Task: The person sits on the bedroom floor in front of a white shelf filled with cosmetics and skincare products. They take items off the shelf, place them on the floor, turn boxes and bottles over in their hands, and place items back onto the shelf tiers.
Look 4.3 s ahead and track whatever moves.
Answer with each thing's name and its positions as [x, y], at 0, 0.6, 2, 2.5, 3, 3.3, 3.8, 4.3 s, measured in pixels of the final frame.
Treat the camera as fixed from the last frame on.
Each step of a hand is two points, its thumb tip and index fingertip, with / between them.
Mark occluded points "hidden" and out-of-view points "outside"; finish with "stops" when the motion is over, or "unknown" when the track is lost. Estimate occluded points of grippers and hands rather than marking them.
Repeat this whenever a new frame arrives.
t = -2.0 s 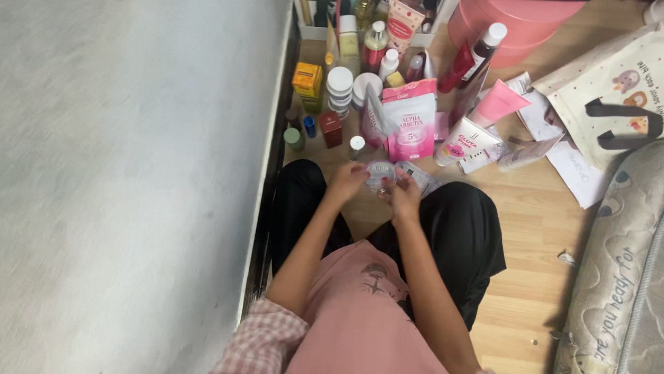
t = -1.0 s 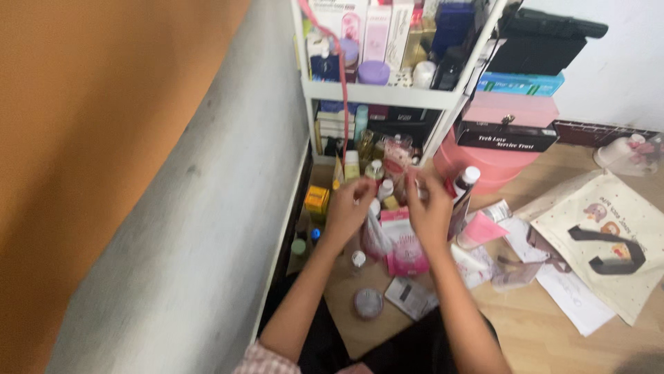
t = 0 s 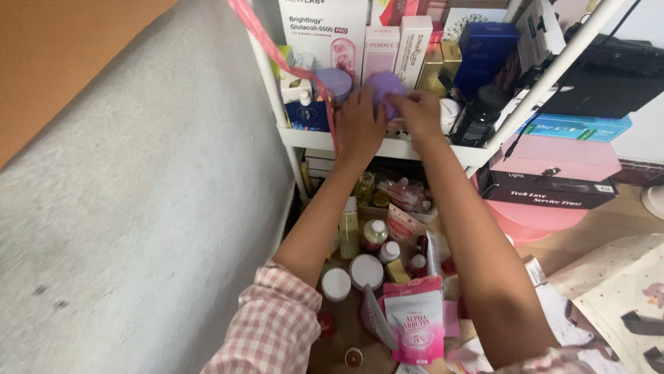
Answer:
wide purple-lidded jar: [385, 91] [384, 325] outside outside stops
small white jar: [448, 113] [448, 113] [448, 113] [448, 113] [427, 134] [414, 147] [392, 170] [347, 255]
left hand: [382, 104]/[372, 88] [366, 316]/[361, 293] [358, 366]/[356, 345] [408, 151]/[411, 139] [416, 101]/[415, 107] [416, 98]/[418, 104] [355, 173]/[360, 165] [321, 276]/[324, 266]
right hand: [388, 92]/[389, 97] [401, 319]/[402, 301] outside/[406, 362] [459, 159]/[458, 139] [424, 100]/[453, 70] [417, 117]/[445, 73] [391, 182]/[406, 157] [344, 255]/[351, 232]

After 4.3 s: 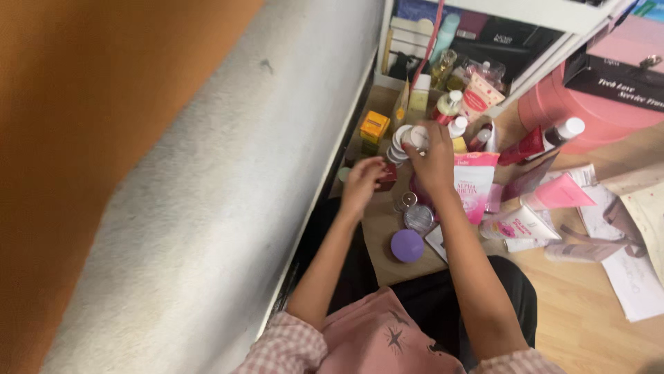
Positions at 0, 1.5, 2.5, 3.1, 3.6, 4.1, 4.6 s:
black bottle: hidden outside outside [454, 265] [434, 249] [379, 216] hidden
left hand: [378, 165]/[381, 159] [526, 52]/[525, 31] [567, 30]/outside [443, 279]/[446, 243] [425, 259]/[417, 228] [379, 226]/[367, 198] [401, 203]/[395, 172]
right hand: [407, 145]/[420, 123] [549, 34]/outside [585, 1]/outside [441, 259]/[463, 246] [422, 242]/[445, 235] [373, 217]/[385, 201] [401, 233]/[410, 208]

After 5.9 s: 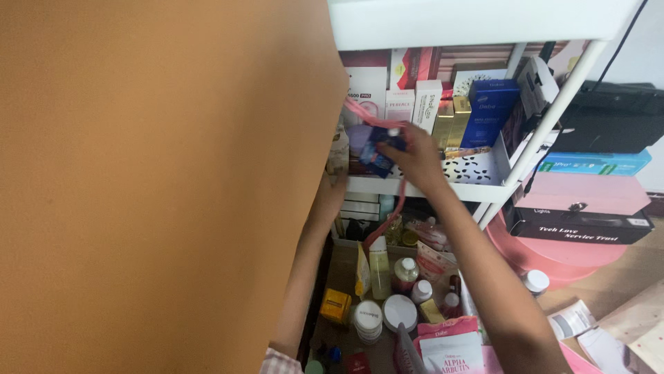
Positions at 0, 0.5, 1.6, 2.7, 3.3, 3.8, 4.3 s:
dark blue spouted pouch: [382, 150] [407, 290] outside outside stops
small white patterned box: [338, 154] [338, 154] [338, 154] [338, 154] [338, 131] [340, 136] [383, 261]
long pink ribbon: [386, 124] [413, 179] [335, 238] stops
left hand: [348, 172]/[322, 155] [414, 273]/[411, 239] outside outside/[419, 345] [356, 151]/[357, 129] [342, 144]/[340, 126] [379, 212]/[380, 195]
right hand: [380, 148]/[389, 132] [418, 253]/[417, 224] outside [476, 341]/[511, 324] [357, 154]/[354, 118] [346, 149]/[347, 119] [391, 246]/[407, 210]

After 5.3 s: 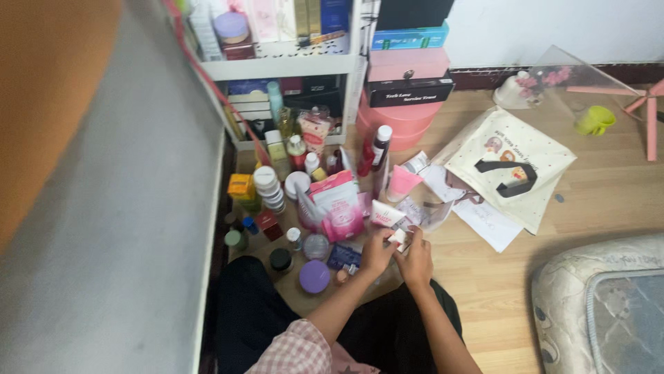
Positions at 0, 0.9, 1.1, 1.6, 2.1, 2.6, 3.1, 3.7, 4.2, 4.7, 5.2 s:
pale lavender-lidded jar: [231, 26] [231, 26] [244, 33] [242, 32] [239, 42] [347, 120] [429, 262] [410, 257] [426, 260] stops
maroon cube box: [239, 49] [239, 49] [239, 49] [239, 49] [239, 49] [239, 49] [239, 49] [239, 49] [239, 49] [257, 40] [274, 23]
left hand: [401, 240]/[397, 228] [270, 93]/[268, 89] [248, 45]/[246, 29] [235, 39]/[233, 18] [232, 57]/[226, 32] [323, 129]/[331, 113] [423, 273]/[421, 252] [402, 280]/[397, 267] [306, 169]/[298, 150] [255, 48]/[252, 39] [265, 47]/[263, 22]
right hand: [393, 249]/[410, 228] [326, 101]/[322, 82] [259, 63]/[254, 28] [228, 60]/[239, 31] [238, 62]/[243, 31] [330, 151]/[355, 115] [417, 269]/[436, 254] [398, 269]/[419, 249] [366, 132]/[411, 111] [253, 51]/[253, 37] [271, 44]/[267, 14]

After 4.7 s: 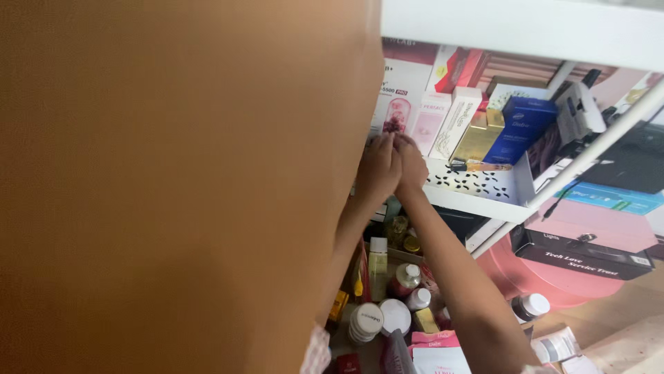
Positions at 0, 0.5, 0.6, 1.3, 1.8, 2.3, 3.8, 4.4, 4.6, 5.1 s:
maroon cube box: [395, 140] [443, 152] [488, 212] outside outside hidden hidden outside stops
slim pale blue-white box: [354, 125] [354, 125] [354, 125] [354, 125] [354, 125] [354, 125] [391, 132] outside outside outside
left hand: [392, 149]/[390, 138] [418, 168]/[423, 142] [450, 221]/[459, 190] outside outside [421, 287]/[420, 263] [381, 164]/[358, 135] outside outside outside
right hand: [386, 148]/[390, 134] [426, 168]/[435, 139] [458, 224]/[474, 191] outside outside [465, 301]/[530, 275] [386, 141]/[397, 78] outside outside outside

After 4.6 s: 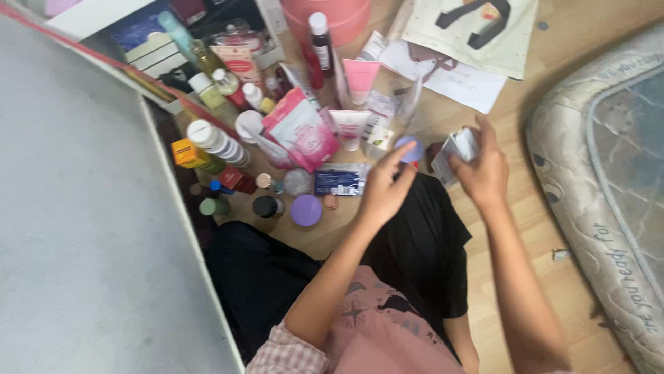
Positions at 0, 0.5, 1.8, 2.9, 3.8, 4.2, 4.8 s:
slim pale blue-white box: [454, 155] [456, 193] hidden hidden [458, 185] [458, 185] hidden
pink and lime green box: hidden hidden outside outside [480, 224] [472, 197] hidden
left hand: [416, 168]/[413, 145] [449, 208]/[447, 192] [356, 178]/[352, 156] outside [435, 215]/[425, 177] [405, 188]/[388, 154] [212, 20]/outside
right hand: [448, 157]/[478, 114] [446, 198]/[485, 172] [403, 136]/[423, 107] outside [484, 228]/[486, 222] [472, 188]/[513, 194] outside

